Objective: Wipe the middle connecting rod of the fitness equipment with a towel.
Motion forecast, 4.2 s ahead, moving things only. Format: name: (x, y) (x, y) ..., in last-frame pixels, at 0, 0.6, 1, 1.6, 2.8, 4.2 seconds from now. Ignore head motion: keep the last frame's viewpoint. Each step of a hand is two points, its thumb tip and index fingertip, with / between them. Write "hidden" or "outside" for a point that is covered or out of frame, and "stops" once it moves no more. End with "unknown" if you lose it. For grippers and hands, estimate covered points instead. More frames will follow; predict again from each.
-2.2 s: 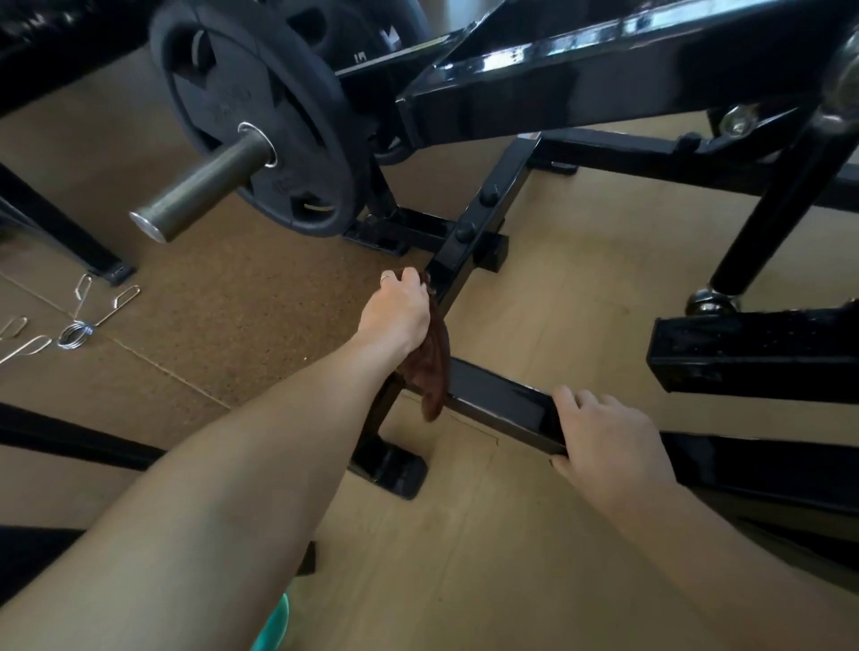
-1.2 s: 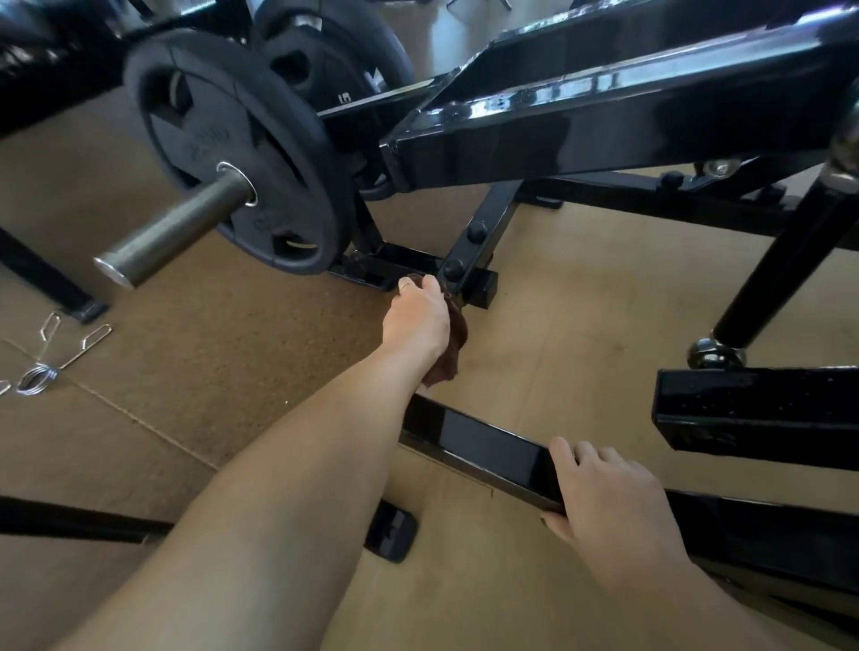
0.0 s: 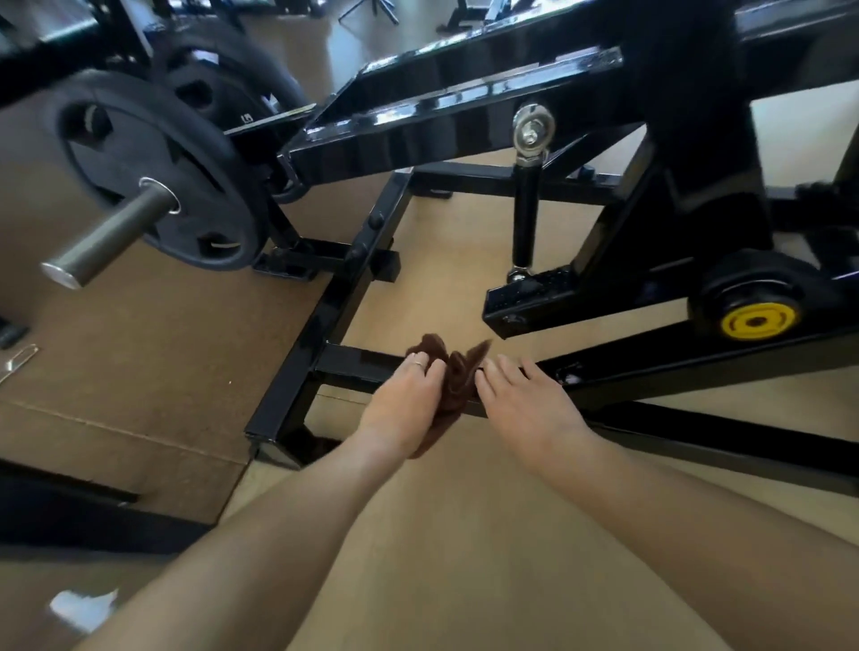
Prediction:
brown towel: (452, 378) (562, 296) (553, 292) (552, 319) (589, 284) (594, 314)
left hand: (440, 404)/(441, 375) (556, 227)/(563, 219) (550, 295)/(558, 270) (552, 271)/(564, 255) (570, 207)/(589, 205) (573, 238)/(581, 234)
right hand: (507, 406)/(474, 356) (608, 311)/(590, 262) (637, 329)/(625, 282) (691, 291)/(661, 253) (709, 239)/(672, 221) (800, 186)/(743, 164)

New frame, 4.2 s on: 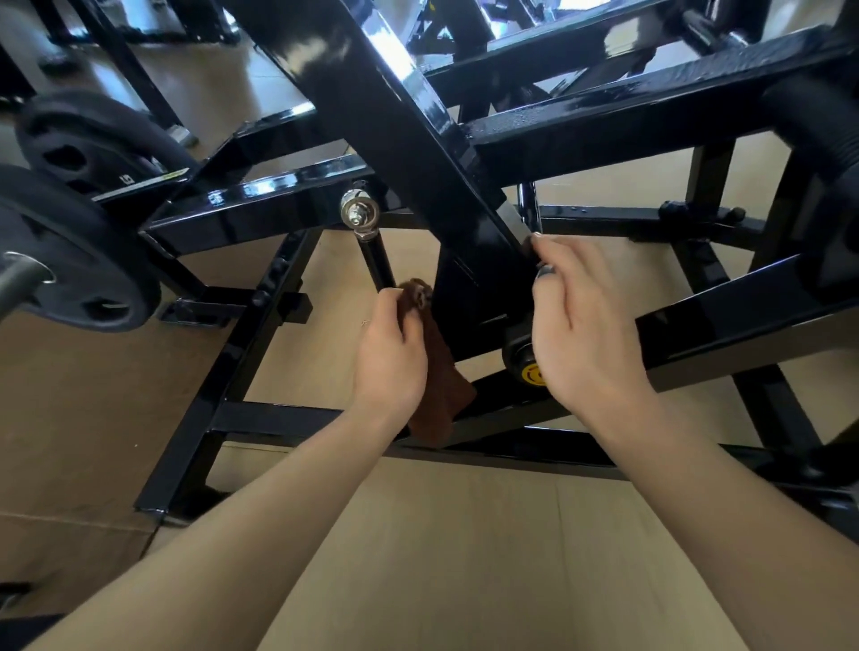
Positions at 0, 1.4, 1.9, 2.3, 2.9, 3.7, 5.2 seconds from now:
brown towel: (436, 369) (553, 256) (545, 243) (521, 291) (498, 277) (503, 283) (393, 154)
left hand: (409, 303)/(420, 297) (576, 224)/(553, 189) (438, 73)/(420, 31) (414, 80)/(409, 49) (408, 82)/(411, 68) (397, 63)/outside (311, 10)/(291, 10)
right hand: (553, 266)/(531, 236) (599, 223)/(587, 160) (586, 134)/(563, 122) (560, 202)/(538, 232) (539, 184)/(515, 210) (539, 182)/(518, 211) (420, 6)/(403, 48)

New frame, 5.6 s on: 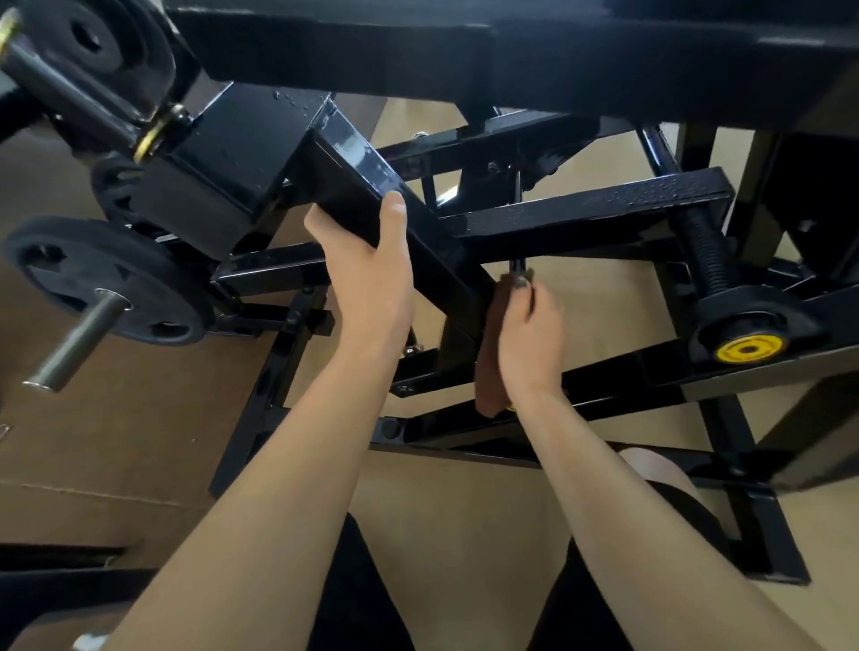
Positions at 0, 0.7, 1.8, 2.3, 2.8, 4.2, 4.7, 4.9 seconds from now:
brown towel: (493, 349) (491, 351) (530, 439) (533, 473) (569, 497) hidden hidden outside
left hand: (395, 200)/(348, 189) (394, 205)/(343, 194) (511, 435)/(486, 394) (516, 442)/(486, 402) (521, 450)/(484, 399) unknown
right hand: (519, 282)/(503, 290) (526, 288)/(510, 296) (513, 457)/(516, 445) (544, 443)/(542, 442) (573, 443)/(570, 447) unknown

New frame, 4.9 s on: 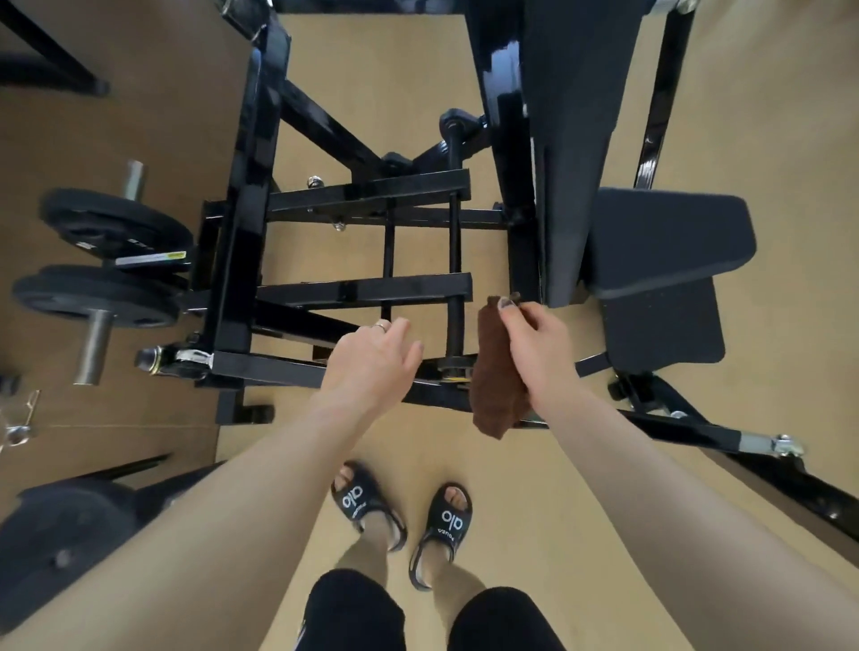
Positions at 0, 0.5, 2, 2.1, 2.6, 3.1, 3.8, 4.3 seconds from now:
brown towel: (495, 369) (503, 319) (492, 317) (484, 349) (493, 291) (506, 321) (499, 304) (510, 335)
left hand: (419, 334)/(407, 321) (467, 344)/(453, 364) (442, 352)/(437, 364) stops
right hand: (504, 299)/(499, 307) (499, 339)/(499, 323) (499, 350)/(485, 334) (512, 387)/(491, 375) (491, 324)/(486, 303) (502, 326)/(500, 299) (503, 300)/(508, 246) (507, 345)/(517, 319)

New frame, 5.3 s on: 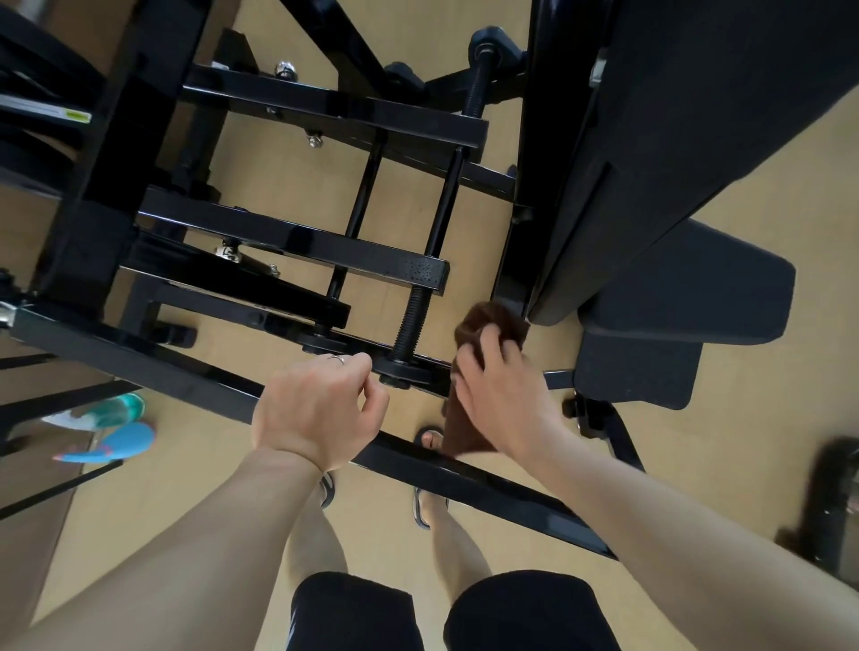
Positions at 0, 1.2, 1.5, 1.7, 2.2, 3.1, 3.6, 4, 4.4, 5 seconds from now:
brown towel: (472, 356) (485, 385) (474, 353) (470, 395) (466, 343) (458, 347) (403, 336) (242, 282) (42, 228) (89, 115)
left hand: (364, 375)/(351, 396) (363, 383)/(352, 402) (366, 379)/(353, 400) (365, 378)/(353, 402) (368, 375)/(353, 398) (371, 375)/(358, 396) (376, 373)/(363, 390) (90, 233)/(62, 253) outside outside
right hand: (465, 385)/(474, 351) (480, 376)/(492, 354) (490, 310)/(506, 296) (473, 373)/(485, 354) (462, 326)/(473, 314) (447, 305)/(460, 295) (411, 282)/(420, 286) (272, 216)/(263, 233) (65, 185)/(124, 203) (105, 55)/(172, 68)

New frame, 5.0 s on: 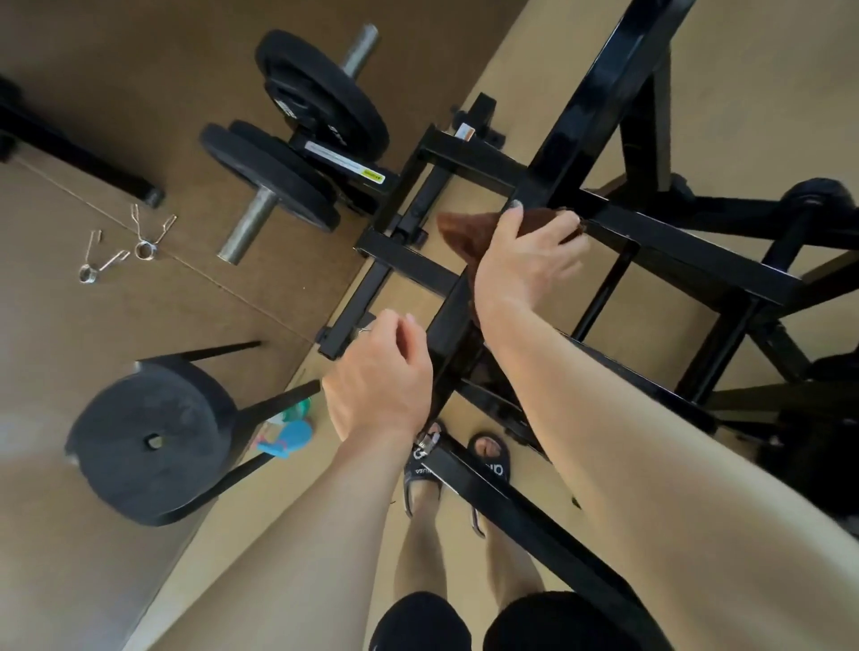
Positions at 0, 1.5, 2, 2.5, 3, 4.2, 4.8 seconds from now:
brown towel: (472, 239) (455, 324) (457, 336) (474, 285) (470, 289) (566, 124) (545, 155)
left hand: (407, 315)/(409, 350) (396, 318)/(399, 344) (400, 314)/(404, 343) (398, 319)/(405, 345) (402, 319)/(405, 347) (499, 203)/(499, 226) (494, 210)/(500, 232)
right hand: (520, 203)/(558, 212) (447, 282)/(518, 281) (419, 335)/(494, 322) (476, 234)/(553, 226) (453, 273)/(528, 270) (586, 58)/(644, 83) (549, 119)/(607, 126)

